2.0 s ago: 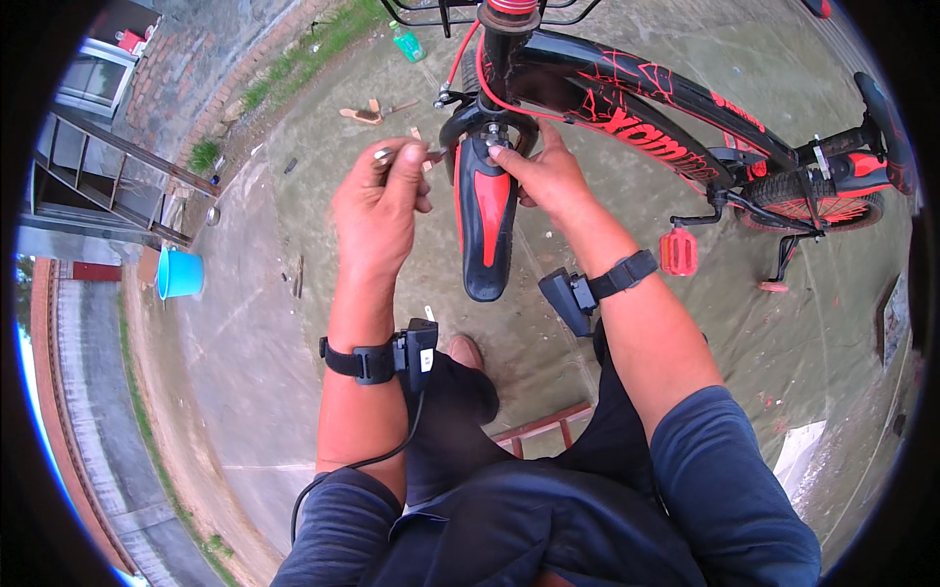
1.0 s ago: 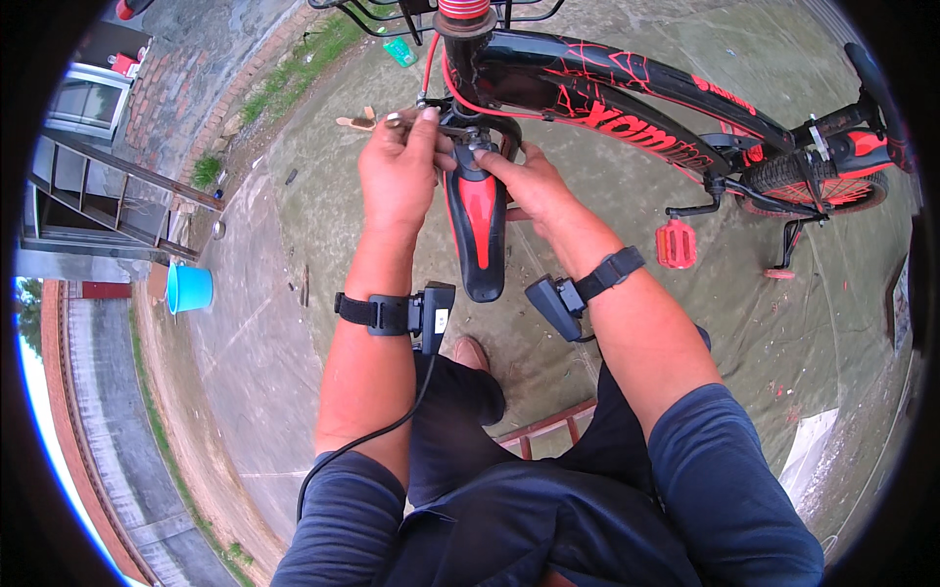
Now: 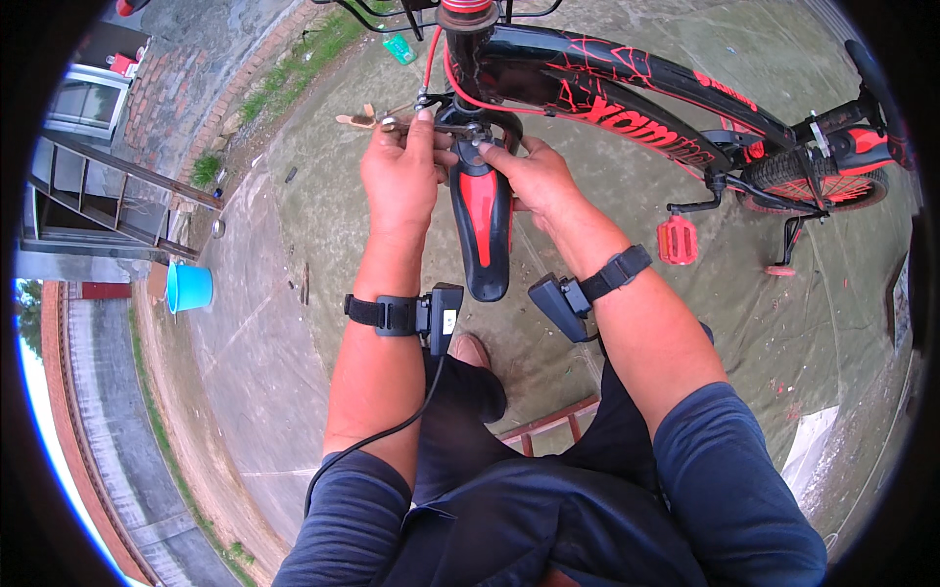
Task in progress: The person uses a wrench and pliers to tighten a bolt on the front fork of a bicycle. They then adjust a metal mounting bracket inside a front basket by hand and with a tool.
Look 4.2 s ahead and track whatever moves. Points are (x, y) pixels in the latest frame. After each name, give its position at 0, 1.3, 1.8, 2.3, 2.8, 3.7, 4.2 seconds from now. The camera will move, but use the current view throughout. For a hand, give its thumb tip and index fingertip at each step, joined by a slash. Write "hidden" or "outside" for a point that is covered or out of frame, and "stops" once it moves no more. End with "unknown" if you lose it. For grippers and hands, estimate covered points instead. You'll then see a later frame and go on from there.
metal wrench: (432, 126) (404, 166) (422, 167) (410, 214) (406, 231) (393, 183) (420, 138)
left hand: (423, 116)/(430, 125) (375, 147)/(391, 149) (452, 155)/(450, 166) (401, 178)/(423, 183) (385, 210)/(403, 217) (366, 175)/(380, 178) (409, 123)/(410, 133)
right hand: (486, 148)/(492, 149) (484, 147)/(493, 151) (489, 143)/(500, 138) stops

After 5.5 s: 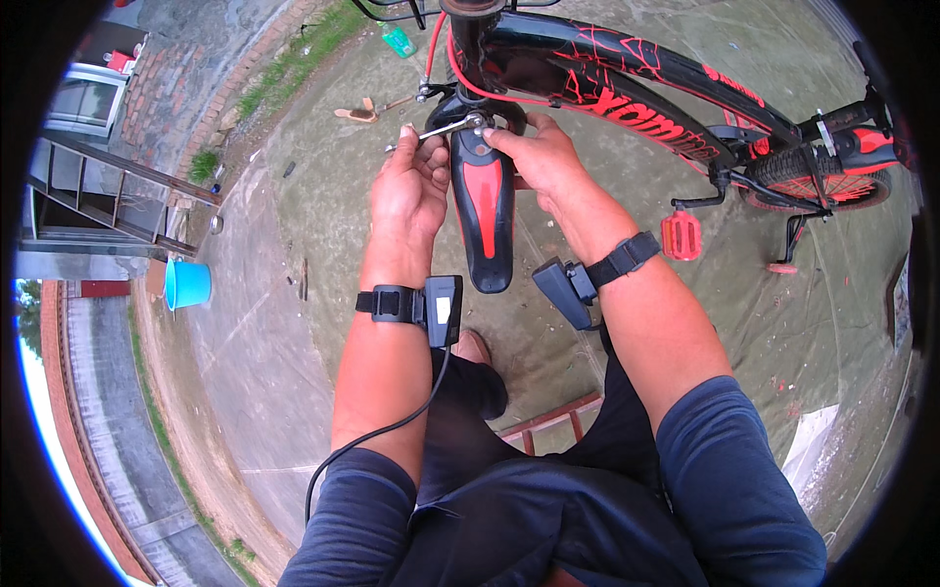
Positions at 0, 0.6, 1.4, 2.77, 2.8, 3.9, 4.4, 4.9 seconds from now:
metal wrench: (435, 132) (431, 117) (421, 129) (425, 129) (425, 129) (418, 129) (445, 127) (435, 100)
left hand: (404, 128)/(421, 133) (421, 98)/(427, 113) (393, 128)/(406, 131) (397, 127)/(410, 129) (399, 128)/(411, 130) (396, 118)/(410, 120) (408, 129)/(423, 129) (444, 90)/(437, 97)

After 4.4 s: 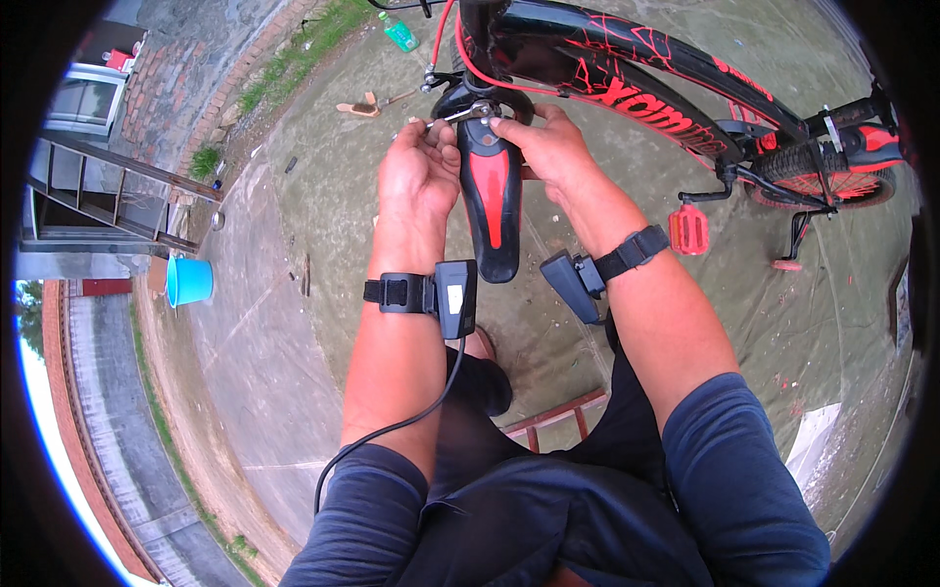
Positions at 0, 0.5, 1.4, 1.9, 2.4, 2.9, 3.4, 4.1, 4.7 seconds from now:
metal wrench: (449, 119) (440, 90) (520, 94) (432, 120) (452, 90) (428, 119) (424, 122) (427, 115) (403, 135)
left hand: (412, 121)/(427, 121) (450, 80)/(442, 88) (530, 101)/(510, 96) (404, 123)/(417, 122) (461, 80)/(453, 88) (408, 111)/(420, 111) (402, 114)/(413, 113) (410, 107)/(420, 108) (389, 119)/(397, 129)

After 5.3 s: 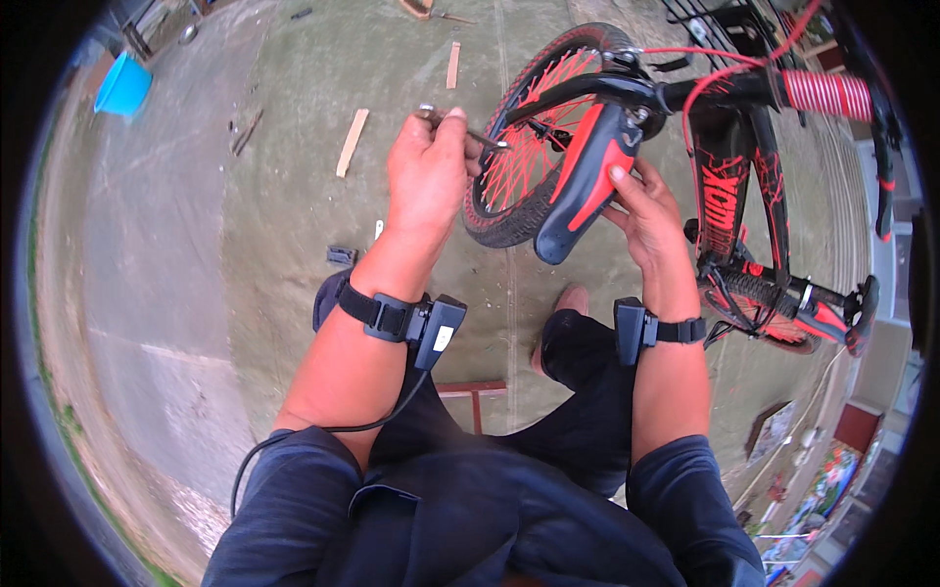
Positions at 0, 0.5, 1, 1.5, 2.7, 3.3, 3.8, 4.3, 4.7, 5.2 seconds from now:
metal wrench: (466, 131) (463, 124) (468, 125) (510, 165) (498, 174) (498, 171) (486, 138) (578, 82) (577, 81) (589, 76)
left hand: (459, 111)/(462, 123) (448, 102)/(456, 114) (459, 105)/(464, 118) (517, 167)/(513, 161) (514, 175)/(511, 173) (513, 172)/(510, 171) (492, 131)/(487, 133) (565, 60)/(572, 75) (560, 57)/(567, 72) (587, 53)/(582, 66)
right hand: (617, 164)/(614, 152) (619, 160)/(621, 157) (627, 161)/(615, 162) (635, 160)/(609, 165) (585, 178)/(581, 159) (575, 177)/(582, 157) (636, 148)/(624, 147) (711, 172)/(746, 181) (708, 164)/(746, 170) (701, 160)/(737, 167)

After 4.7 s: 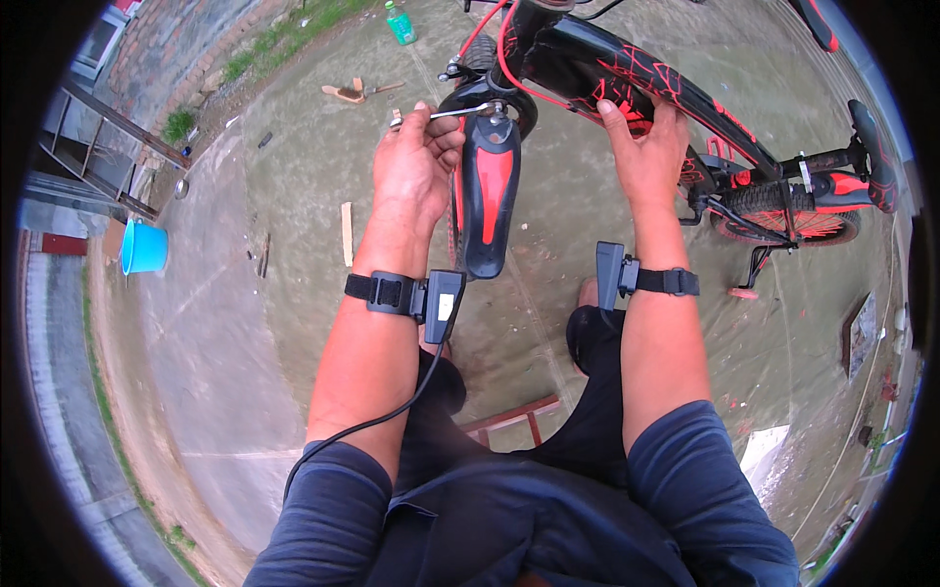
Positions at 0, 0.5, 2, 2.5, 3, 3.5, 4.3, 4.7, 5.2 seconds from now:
metal wrench: (445, 114) (446, 106) (443, 108) (440, 87) (391, 171) (410, 209) (381, 219) (380, 202) (370, 196)
black and red bicycle: (624, 112) (622, 113) (621, 115) (624, 111) (619, 106) (507, 145) (428, 130) (338, 118) (256, 158)
left hand: (419, 106)/(434, 112) (430, 90)/(437, 101) (427, 97)/(437, 109) (457, 79)/(455, 94) (397, 156)/(401, 171) (410, 203)/(420, 220) (384, 206)/(401, 223) (382, 189)/(400, 203) (372, 184)/(391, 197)
right hand: (602, 108)/(650, 88) (593, 109)/(642, 91) (594, 110)/(644, 92) (597, 111)/(644, 92) (620, 122)/(652, 93) unknown

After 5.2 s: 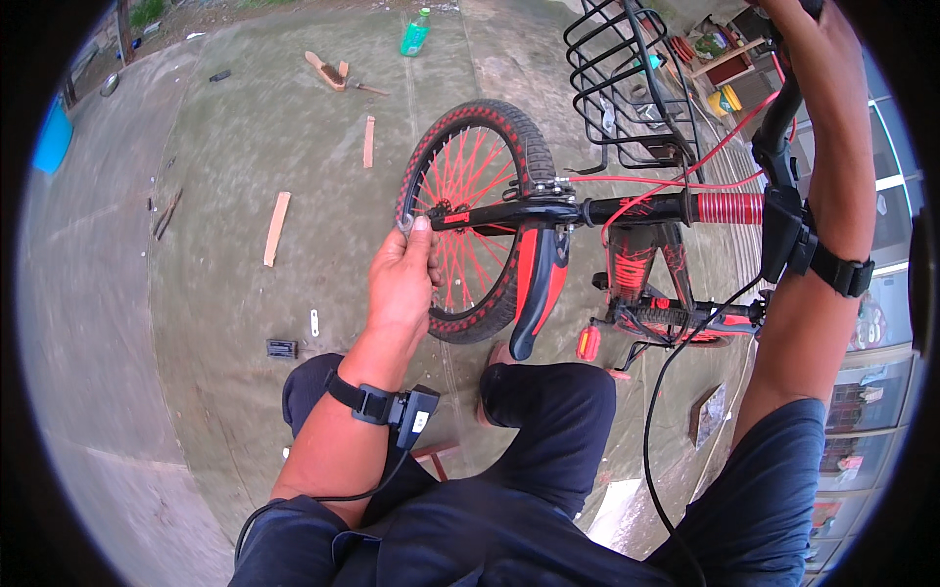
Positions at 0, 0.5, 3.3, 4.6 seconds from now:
metal wrench: (411, 229) (406, 228) (399, 233) (363, 228)
black and red bicycle: (632, 257) (613, 263) (604, 308) (644, 322)
left hand: (421, 219)/(434, 240) (417, 217)/(430, 238) (410, 222)/(424, 242) (382, 213)/(388, 226)

